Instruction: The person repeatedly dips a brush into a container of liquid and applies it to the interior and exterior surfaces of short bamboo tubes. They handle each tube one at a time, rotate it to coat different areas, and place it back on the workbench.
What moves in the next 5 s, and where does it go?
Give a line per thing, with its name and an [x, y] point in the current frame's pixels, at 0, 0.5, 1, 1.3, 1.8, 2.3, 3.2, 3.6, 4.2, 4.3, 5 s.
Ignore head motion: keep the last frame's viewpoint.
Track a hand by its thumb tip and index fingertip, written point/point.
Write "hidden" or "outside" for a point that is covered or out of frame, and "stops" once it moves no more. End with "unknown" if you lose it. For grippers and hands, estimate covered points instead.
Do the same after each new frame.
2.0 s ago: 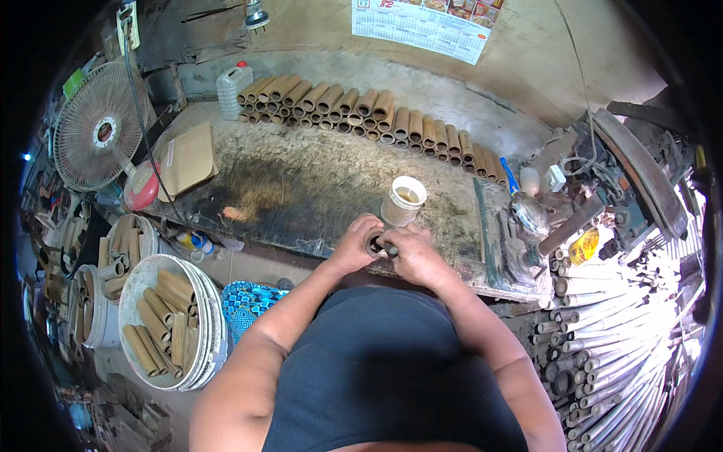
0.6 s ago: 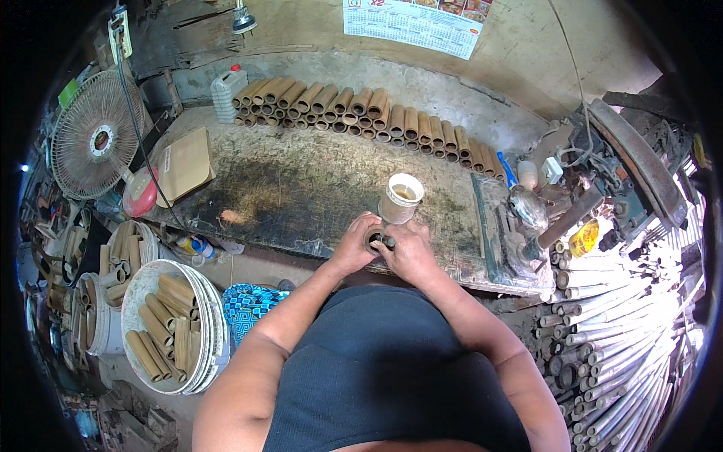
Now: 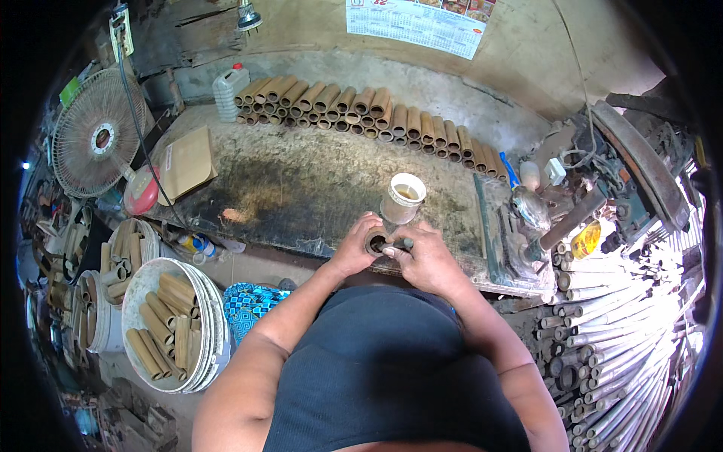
black-handled brush: [396, 243] [385, 237] [385, 235] [385, 239] [395, 222] [381, 221] [431, 191] [440, 193] [434, 201] [428, 202] [421, 207]
short bamboo tube: [376, 241] [371, 237] [368, 237] [369, 235] [361, 222] [366, 223] [345, 232] [354, 229] [366, 225] stops
left hand: [385, 250]/[379, 224] [380, 249]/[377, 220] [381, 247]/[374, 219] [379, 245]/[373, 219] [383, 237]/[364, 211] [386, 236]/[369, 211] [333, 202]/[343, 212] [340, 202]/[357, 213] [352, 201]/[374, 213] stops
right hand: [393, 254]/[390, 242] [392, 251]/[382, 239] [390, 246]/[376, 232] [393, 251]/[379, 240] [395, 231]/[389, 218] [379, 231]/[375, 218] [433, 195]/[432, 189] [442, 198]/[442, 190] [443, 202]/[440, 195] [437, 203]/[433, 197] [430, 208]/[425, 202]

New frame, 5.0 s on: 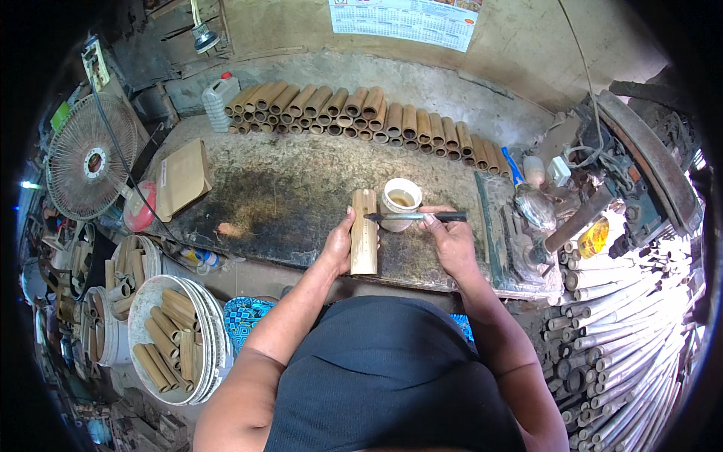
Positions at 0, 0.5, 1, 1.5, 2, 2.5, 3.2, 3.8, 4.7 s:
black-handled brush: [416, 216] [419, 228] [420, 239] [418, 244] [437, 220] [425, 226] [425, 242] [427, 240] [432, 216]
left hand: [348, 207]/[374, 222] [349, 207]/[373, 219] [346, 207]/[372, 216] [346, 207]/[371, 216] [363, 217]/[376, 222] stops
right hand: [425, 217]/[420, 210] [426, 228]/[423, 222] [428, 242]/[423, 234] [426, 249]/[422, 241] [444, 226]/[442, 218] [434, 230]/[431, 220] [431, 249]/[428, 241] [435, 244]/[432, 236] [441, 222]/[439, 213]

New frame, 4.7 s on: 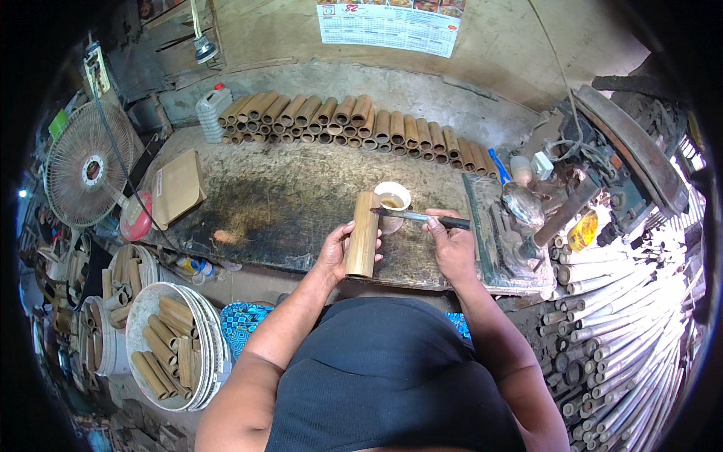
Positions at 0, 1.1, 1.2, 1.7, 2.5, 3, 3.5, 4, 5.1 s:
black-handled brush: [421, 217] [415, 244] [415, 244] [444, 239] [440, 210] [471, 229] hidden hidden [418, 192]
short bamboo tube: [363, 235] [359, 234] [359, 234] [358, 231] [414, 199] [464, 146] [473, 148] hidden [465, 143]
left hand: [352, 221]/[374, 223] [348, 221]/[371, 223] [347, 221]/[371, 223] [347, 219]/[366, 220] [418, 216]/[408, 206] [349, 251]/[339, 230] [351, 259]/[345, 239] [352, 242]/[347, 238] [189, 322]/[187, 307]
right hand: [429, 220]/[427, 212] [421, 245]/[418, 241] [420, 245]/[418, 241] [427, 245]/[428, 234] [409, 236]/[429, 216] [457, 166]/[473, 159] [463, 151]/[470, 146] [464, 165]/[466, 154] [417, 186]/[425, 191]

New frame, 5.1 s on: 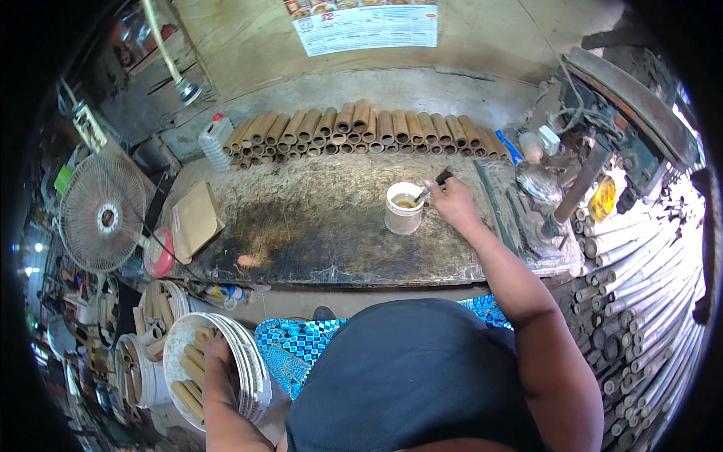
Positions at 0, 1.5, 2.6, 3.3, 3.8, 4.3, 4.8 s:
black-handled brush: [430, 188] [445, 192] [429, 211] [444, 199] [426, 194] [433, 198] [442, 203]
short bamboo tube: [206, 338] [384, 232] stops
left hand: [225, 347]/[222, 333] [397, 240]/[377, 217] stops
right hand: [428, 182]/[437, 186] [456, 188]/[450, 188] [438, 205]/[431, 203] [456, 192]/[448, 192] [431, 191]/[426, 189] [440, 192]/[435, 190] [447, 200]/[443, 196]

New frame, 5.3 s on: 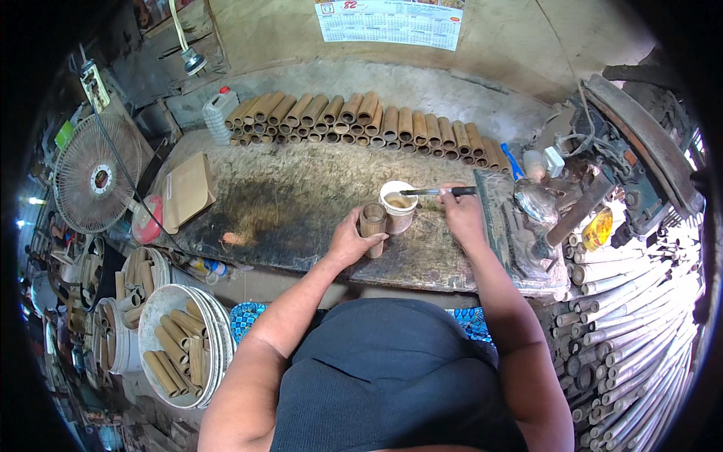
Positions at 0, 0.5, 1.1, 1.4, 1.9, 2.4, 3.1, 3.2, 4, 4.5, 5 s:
black-handled brush: [436, 192] [424, 192] [417, 221] [416, 232] [418, 236] [416, 237] [416, 237] [417, 237] [400, 248] [385, 255] [377, 254]
short bamboo tube: [373, 229] [373, 229] [370, 228] [366, 237] [365, 242] [364, 242] [364, 239] [364, 240] [370, 250] stops
left hand: [384, 237]/[366, 209] [385, 238]/[366, 211] [380, 243]/[373, 215] [386, 251]/[375, 220] [380, 256]/[374, 225] [384, 259]/[375, 225] [384, 259]/[377, 227] [387, 261]/[377, 227] [384, 261]/[372, 233] [381, 260]/[368, 235] [379, 260]/[364, 232]
right hand: [442, 191]/[441, 190] [427, 189]/[430, 187] [418, 224]/[418, 215] [413, 233]/[414, 226] [417, 235]/[419, 233] [416, 238]/[417, 235] [416, 238]/[417, 236] [415, 238]/[417, 237] [395, 251]/[399, 245] [387, 262]/[378, 251] [379, 262]/[370, 251]

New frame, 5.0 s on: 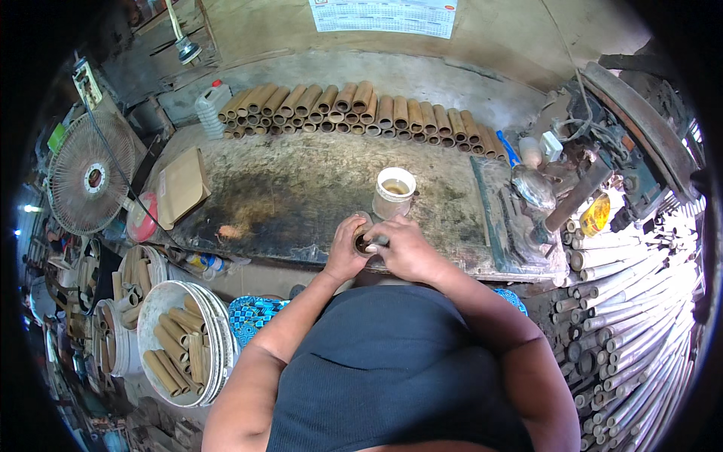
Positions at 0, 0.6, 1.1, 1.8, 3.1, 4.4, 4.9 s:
black-handled brush: [376, 241] [366, 230] [370, 213] [382, 218] [405, 234] [415, 255] [421, 259]
short bamboo tube: [364, 241] [356, 233] [357, 228] [365, 228] [383, 232] [388, 244] [391, 246]
left hand: [378, 248]/[362, 220] [374, 242]/[355, 216] [375, 240]/[355, 215] [379, 242]/[363, 214] [391, 249]/[379, 216] [392, 260]/[397, 229] [391, 261]/[397, 232]
right hand: [378, 249]/[370, 238] [369, 237]/[362, 226] [364, 219]/[363, 213] [378, 235]/[372, 217] [404, 246]/[398, 229] [427, 267]/[406, 255] [430, 268]/[407, 256]

